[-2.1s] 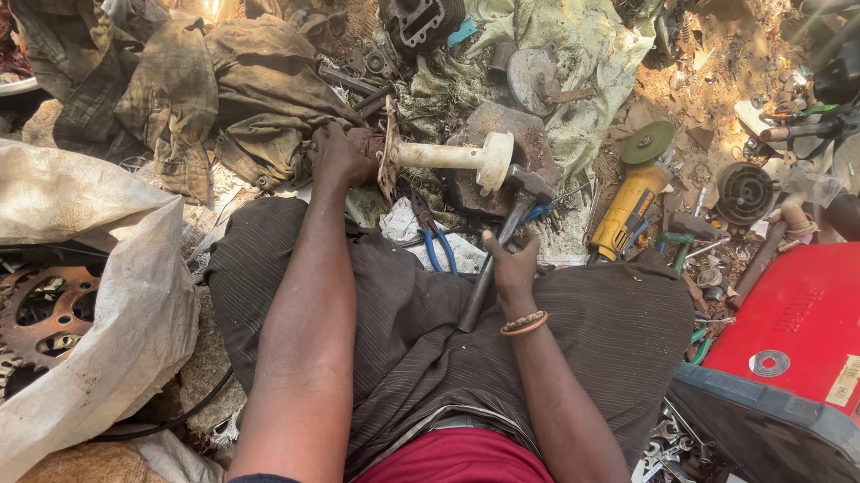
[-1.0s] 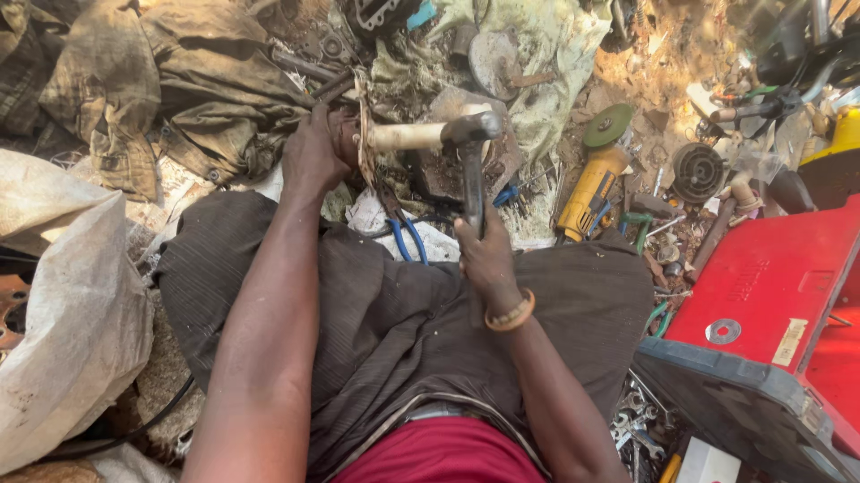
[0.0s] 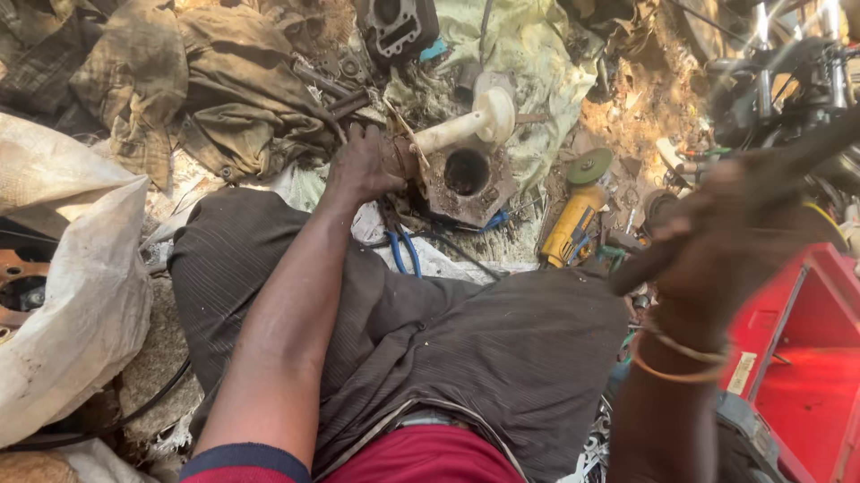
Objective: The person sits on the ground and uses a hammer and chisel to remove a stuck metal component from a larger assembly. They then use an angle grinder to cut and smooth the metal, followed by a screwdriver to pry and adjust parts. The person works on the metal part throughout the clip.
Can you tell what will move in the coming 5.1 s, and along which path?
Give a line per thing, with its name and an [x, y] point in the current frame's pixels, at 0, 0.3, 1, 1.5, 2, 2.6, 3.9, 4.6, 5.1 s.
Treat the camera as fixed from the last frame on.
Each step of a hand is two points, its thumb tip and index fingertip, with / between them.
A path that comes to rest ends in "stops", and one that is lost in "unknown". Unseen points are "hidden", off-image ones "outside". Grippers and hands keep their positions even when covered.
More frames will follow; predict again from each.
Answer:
rusty motor assembly with white plastic stem: [433, 140] [435, 138] [432, 147] [438, 122] [436, 148] [450, 128] [525, 161] [555, 164] [556, 165]
metal-handled hammer: [746, 199] [756, 208] [778, 227] [538, 158] [543, 191] [549, 232] [464, 259] stops
left hand: [399, 187]/[374, 139] [405, 190]/[377, 142] [400, 193]/[377, 144] [405, 177]/[376, 128] [404, 194]/[376, 140] [421, 174]/[389, 146] [468, 196]/[443, 157] [459, 176]/[456, 158] [462, 175]/[439, 185]
right hand: [701, 187]/[712, 185] [583, 172]/[593, 169] [687, 204]/[704, 210] [523, 203]/[536, 205] [597, 202]/[614, 199] [508, 266]/[519, 273] [567, 117]/[563, 134] [613, 145]/[593, 163] [620, 146]/[604, 161]

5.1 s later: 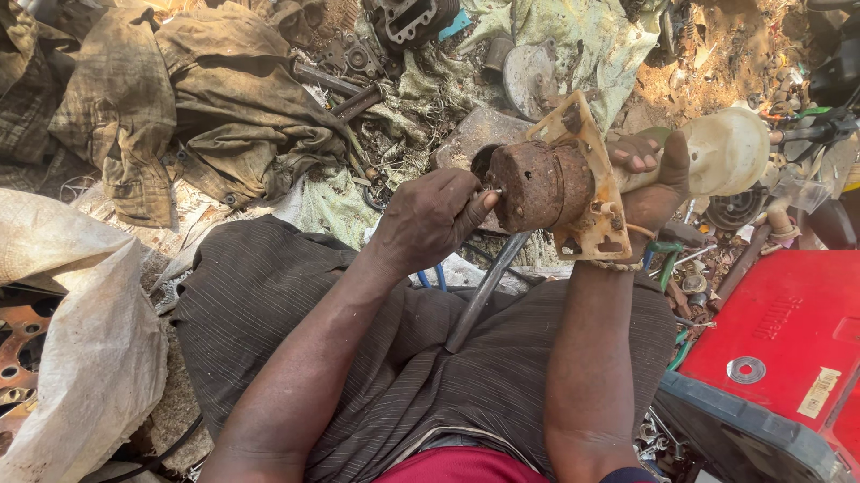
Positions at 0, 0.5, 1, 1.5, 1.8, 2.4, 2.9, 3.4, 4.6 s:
rusty motor assembly with white plastic stem: [607, 174] [618, 182] [626, 194] [612, 189] [637, 196] [592, 198] [565, 181] [531, 144] [528, 132]
yellow angle grinder with green disc: [652, 137] [652, 137] [652, 137] [652, 137] [652, 137] [652, 137] [652, 137] [652, 137] [629, 202]
left hand: [493, 202]/[467, 207] [491, 208]/[466, 207] [482, 189]/[469, 225] [481, 200]/[461, 206] [474, 191]/[464, 225] [525, 263]/[503, 170] [498, 241]/[494, 157] [482, 209]/[479, 144] [479, 226]/[466, 141]
right hand: [689, 139]/[667, 159] [696, 146]/[677, 159] [721, 168]/[695, 178] [703, 143]/[671, 165] [753, 171]/[707, 187] [673, 175]/[648, 177] [628, 148]/[613, 159] [526, 171]/[549, 146] [600, 210]/[622, 204]

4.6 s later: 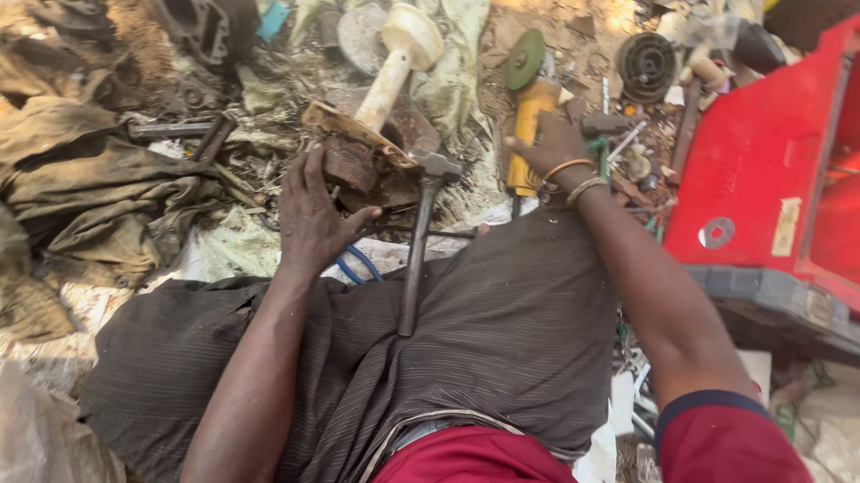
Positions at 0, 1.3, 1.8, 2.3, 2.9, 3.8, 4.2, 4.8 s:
rusty motor assembly with white plastic stem: [375, 110] [348, 137] [348, 137] [348, 137] [348, 137] [348, 137] [348, 137] [346, 114]
metal-handled hammer: [421, 235] [453, 210] [444, 198] [435, 189] stops
yellow angle grinder with green disc: [533, 127] [673, 110] outside outside [553, 222] [460, 185] [444, 212] [416, 201]
left hand: [379, 217]/[317, 146] [446, 243]/[426, 214] [409, 270]/[396, 263] [2, 209]/[21, 214] [562, 294]/[531, 198] [540, 258]/[512, 208] [394, 264]/[394, 260] [336, 195]/[339, 209]
right hand: [509, 147]/[535, 130] [613, 104]/[695, 35] [741, 201]/[842, 86] outside [532, 173]/[554, 119] [463, 170]/[480, 117] [452, 205]/[472, 171] [440, 213]/[467, 170]

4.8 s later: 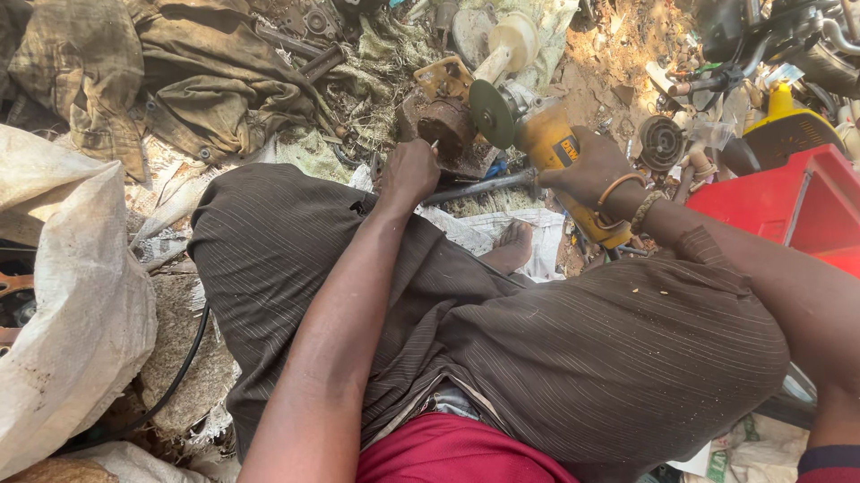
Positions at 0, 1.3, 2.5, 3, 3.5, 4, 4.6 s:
yellow angle grinder with green disc: [558, 150] [558, 160] [554, 161] [558, 162] [565, 152] [554, 155] [572, 131]
right hand: [541, 182]/[567, 157] [541, 189]/[561, 164] [540, 186]/[555, 169] [542, 184]/[555, 169] [548, 175]/[565, 155] [543, 180]/[558, 162] [557, 164]/[575, 127]

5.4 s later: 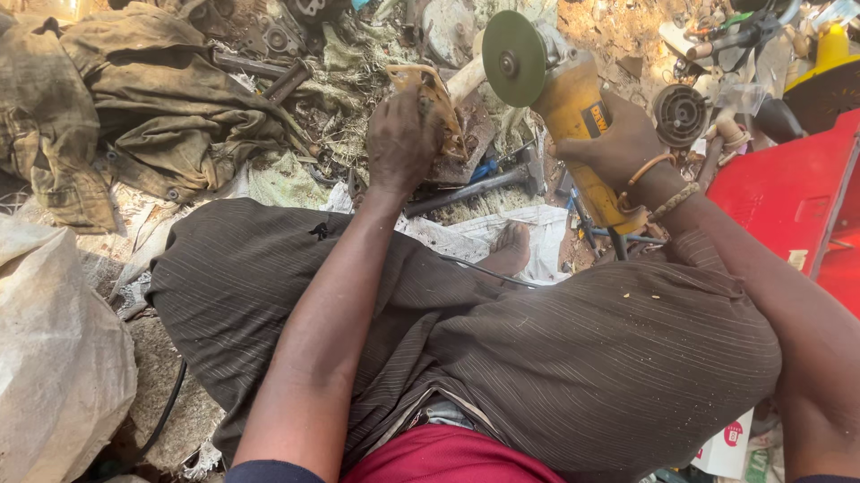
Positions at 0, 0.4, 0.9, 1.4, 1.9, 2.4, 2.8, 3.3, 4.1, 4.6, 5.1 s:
rusty motor assembly with white plastic stem: [450, 97] [449, 97] [445, 83] [445, 79] [441, 77] [439, 76] [437, 78] [434, 78] [433, 83] [438, 79] [438, 77]
yellow angle grinder with green disc: [578, 118] [560, 135] [535, 138] [533, 131] [532, 131] [530, 129] [532, 134] [533, 136] [539, 138] [534, 134] [532, 132]
left hand: [441, 104]/[418, 77] [395, 93]/[392, 93] [395, 95]/[392, 96] [393, 92]/[392, 95] stops
right hand: [558, 149]/[580, 117] [547, 174]/[569, 137] [525, 178]/[549, 147] [521, 173]/[543, 132] [522, 170]/[539, 138] [520, 170]/[535, 139] [520, 168]/[536, 138] [520, 168]/[533, 136] [524, 170]/[540, 138] [523, 168]/[539, 135] [518, 168]/[532, 135]

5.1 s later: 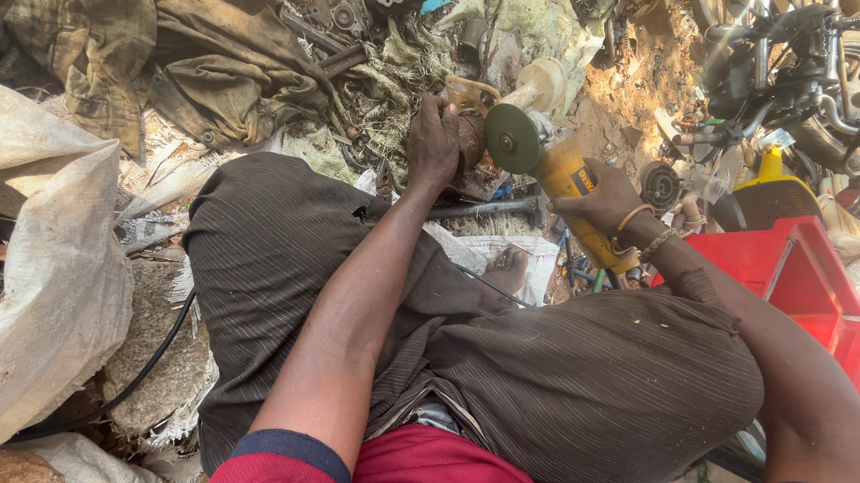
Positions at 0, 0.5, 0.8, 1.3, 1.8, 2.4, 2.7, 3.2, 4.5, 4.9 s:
rusty motor assembly with white plastic stem: [499, 107] [497, 107] [497, 107] [499, 106] [504, 119] [514, 124] [511, 123] [501, 117] [497, 110] [496, 111]
yellow angle grinder with green disc: [571, 180] [570, 179] [569, 180] [569, 177] [647, 162] [642, 168] [646, 168] [600, 176] [585, 172] [585, 168]
left hand: [452, 103]/[446, 107] [452, 104]/[445, 107] [451, 103]/[445, 108] [452, 104]/[445, 107] [481, 151]/[435, 112] [492, 179]/[470, 123] [480, 182]/[461, 116] [478, 178]/[450, 115] stops
right hand: [553, 209]/[568, 183] [553, 208]/[569, 185] [553, 208]/[568, 184] [558, 208]/[573, 189] [625, 175]/[637, 156] [620, 179]/[630, 162] [622, 183]/[636, 158] [581, 207]/[599, 181] [567, 200]/[583, 168] [567, 199]/[586, 163]

